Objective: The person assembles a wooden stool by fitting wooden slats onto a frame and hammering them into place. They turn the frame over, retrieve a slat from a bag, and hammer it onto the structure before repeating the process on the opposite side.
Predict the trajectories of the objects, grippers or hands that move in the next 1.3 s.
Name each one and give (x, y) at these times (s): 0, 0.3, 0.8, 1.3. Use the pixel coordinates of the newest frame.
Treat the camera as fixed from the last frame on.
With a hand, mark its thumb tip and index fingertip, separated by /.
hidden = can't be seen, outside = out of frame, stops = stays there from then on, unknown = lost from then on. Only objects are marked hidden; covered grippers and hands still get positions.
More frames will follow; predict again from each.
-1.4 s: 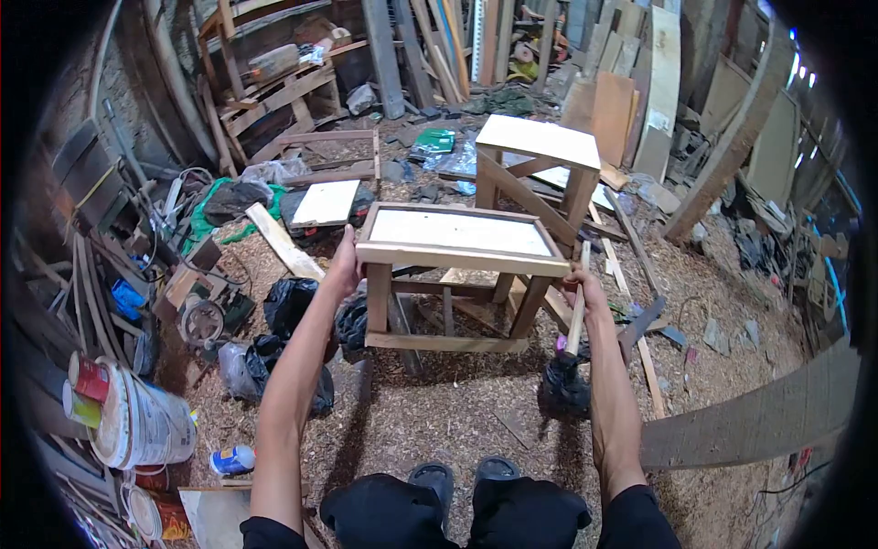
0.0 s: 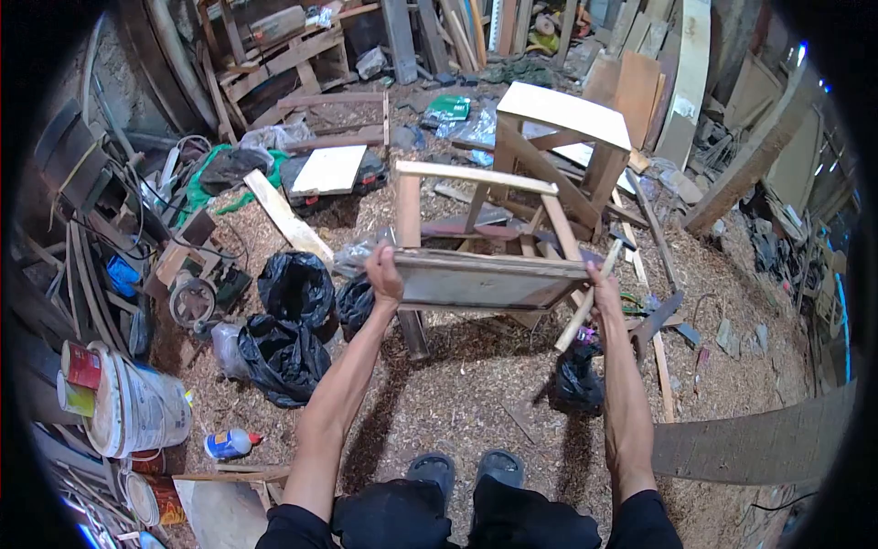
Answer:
thin wooden slat: (587, 302) (594, 314) (570, 334) (561, 344)
left hand: (385, 246)/(388, 258) (402, 235)/(406, 242) (366, 209)/(380, 215) (387, 217)/(396, 221)
right hand: (587, 260)/(588, 264) (600, 269)/(603, 275) (565, 298)/(577, 304) (554, 310)/(561, 308)

